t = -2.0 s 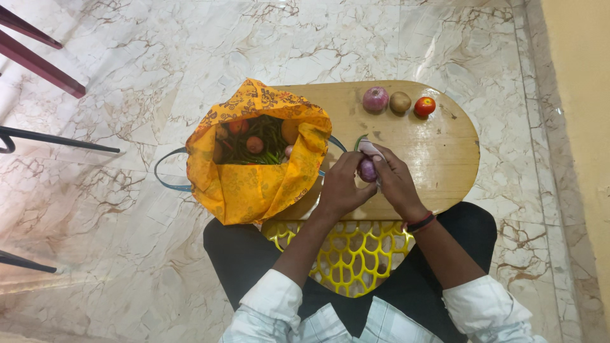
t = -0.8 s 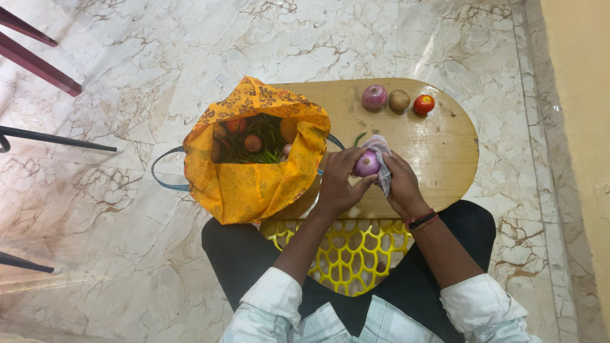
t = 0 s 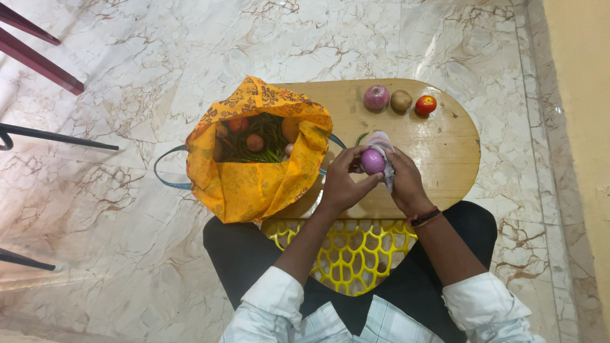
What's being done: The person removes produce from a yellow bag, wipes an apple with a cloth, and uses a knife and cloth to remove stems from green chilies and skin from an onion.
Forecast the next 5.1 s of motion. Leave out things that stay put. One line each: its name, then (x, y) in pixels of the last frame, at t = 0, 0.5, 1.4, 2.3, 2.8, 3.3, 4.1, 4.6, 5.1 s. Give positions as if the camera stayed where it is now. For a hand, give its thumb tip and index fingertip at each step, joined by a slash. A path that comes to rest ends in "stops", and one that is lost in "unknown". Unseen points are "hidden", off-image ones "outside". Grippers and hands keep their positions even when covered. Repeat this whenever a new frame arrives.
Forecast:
small purple onion: (373, 161) (360, 163) (366, 157) (377, 159) (375, 159) (373, 159) (378, 153) (381, 155) (376, 121)
white checked cloth: (383, 151) (379, 154) (382, 155) (398, 154) (374, 159) (391, 167) (393, 171) (396, 171) (407, 177)
left hand: (382, 177)/(368, 148) (370, 174)/(357, 149) (374, 171)/(362, 141) (388, 176)/(375, 144) (382, 177)/(370, 150) (381, 175)/(368, 148) (384, 168)/(370, 142) (383, 173)/(376, 145) (377, 138)/(374, 110)
right hand: (389, 151)/(375, 145) (388, 155)/(373, 146) (382, 161)/(370, 155) (399, 156)/(391, 150) (382, 170)/(378, 160) (393, 161)/(383, 154) (392, 169)/(383, 155) (386, 165)/(387, 162) (409, 168)/(410, 169)

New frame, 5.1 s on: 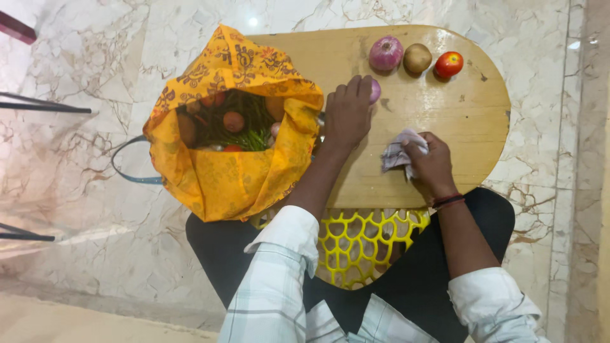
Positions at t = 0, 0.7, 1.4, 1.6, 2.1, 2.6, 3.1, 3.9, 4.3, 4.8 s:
small purple onion: (371, 91) (333, 73) (349, 62) stops
white checked cloth: (403, 152) (387, 162) (397, 153) (395, 151) (395, 139) (386, 142) (389, 140) stops
left hand: (372, 108)/(369, 77) (340, 88)/(328, 59) (356, 152)/(351, 128) (264, 124)/(253, 108) (251, 117)/(234, 91) (250, 124)/(234, 102) (245, 117)/(228, 99) (279, 120)/(264, 122) (277, 124)/(259, 122) (254, 119)/(248, 117)
right hand: (406, 142)/(407, 142) (388, 154)/(390, 155) (400, 145)/(403, 146) (400, 143)/(403, 145) (399, 134)/(403, 138) (391, 138)/(396, 139) stops

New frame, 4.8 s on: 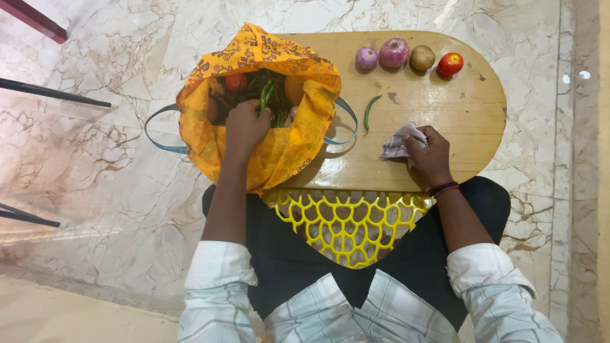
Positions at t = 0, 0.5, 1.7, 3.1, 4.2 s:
white checked cloth: (403, 141) (397, 134) (389, 116) (380, 138) (416, 126)
green chili: (265, 95) (287, 67) (363, 110) hidden (368, 122)
left hand: (268, 113)/(262, 111) (280, 94)/(289, 93) (346, 126)/(349, 129) (358, 144)/(357, 145) (361, 143)/(351, 147)
right hand: (406, 137)/(409, 139) (403, 129)/(404, 131) (387, 129)/(396, 103) (388, 144)/(375, 126) (423, 121)/(416, 105)

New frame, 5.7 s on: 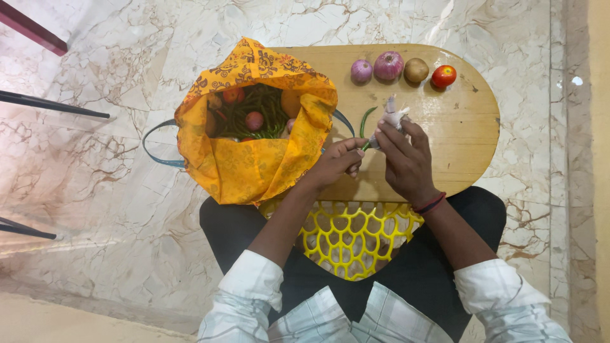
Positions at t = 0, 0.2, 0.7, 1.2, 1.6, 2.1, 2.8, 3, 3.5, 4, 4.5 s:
white checked cloth: (391, 119) (379, 120) (398, 110) (400, 140) (375, 142) (370, 140) (425, 116) (391, 136) (387, 140) (423, 131) (407, 142)
green chili: (372, 142) (377, 129) (374, 134) (361, 121) (376, 118) (383, 121) (382, 145) (368, 118) (389, 133) (369, 121) (373, 127)
left hand: (362, 152)/(373, 144) (361, 151)/(369, 143) (360, 155)/(368, 144) (352, 135)/(346, 133) (359, 145)/(358, 143) (368, 160)/(368, 154) (357, 159)/(354, 155) (357, 147)/(359, 155) (377, 157)/(373, 173) (367, 145)/(369, 153) (377, 148)/(360, 152)
right hand: (385, 150)/(376, 133) (379, 150)/(368, 136) (395, 134)/(387, 117) (413, 131)/(407, 122) (401, 130)/(384, 123) (381, 141)/(393, 125) (433, 112)/(450, 98) (409, 131)/(408, 119) (398, 132)/(403, 121) (426, 124)/(436, 111) (409, 140)/(416, 127)

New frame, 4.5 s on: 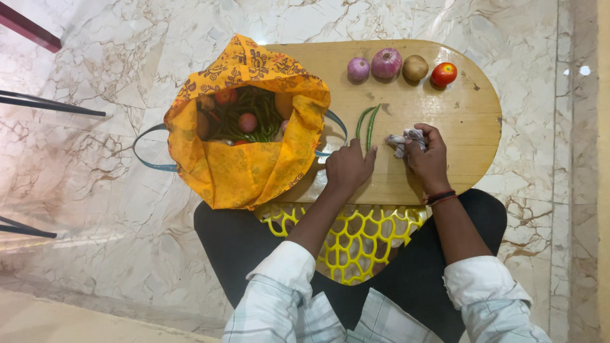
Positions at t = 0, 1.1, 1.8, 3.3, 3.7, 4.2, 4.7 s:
white checked cloth: (406, 142) (396, 146) (393, 148) (385, 146) (403, 137) (453, 110) (365, 153)
long green chili: hidden hidden (253, 107) (400, 128) (405, 136) (383, 147) (375, 153)
left hand: (375, 149)/(357, 152) (263, 118)/(257, 111) (240, 114)/(246, 128) (381, 157)/(369, 164) (376, 161)/(363, 169) (367, 162)/(356, 168) (355, 153)/(368, 153)
right hand: (408, 140)/(415, 127) (401, 136)/(403, 127) (411, 130)/(405, 127) (398, 139)/(392, 127) (422, 126)/(414, 114) (459, 111)/(467, 93) (369, 187)/(363, 157)

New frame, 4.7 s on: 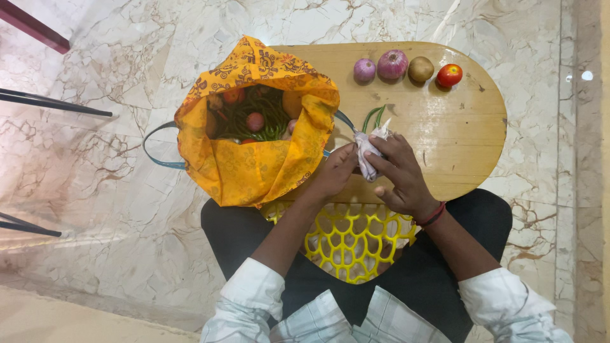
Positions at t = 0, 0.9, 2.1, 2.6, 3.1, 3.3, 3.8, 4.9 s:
white checked cloth: (371, 151) (379, 167) (363, 173) (376, 158) (384, 156) (413, 145) (374, 143) (370, 144)
long green chili: (381, 152) (369, 164) hidden (356, 150) (359, 153) (362, 145) (362, 155) (358, 155)
left hand: (360, 152)/(373, 152) (359, 163)/(356, 168) (359, 165)/(353, 179) (334, 149)/(334, 168) (336, 153)/(335, 170) (329, 152)/(332, 167) (361, 161)/(353, 155) (358, 160)/(351, 158)
right hand: (374, 185)/(368, 155) (385, 173)/(378, 155) (369, 180)/(364, 161) (381, 164)/(378, 146) (388, 160)/(384, 145) (412, 142)/(413, 127) (382, 155)/(386, 134) (377, 158)/(366, 141)

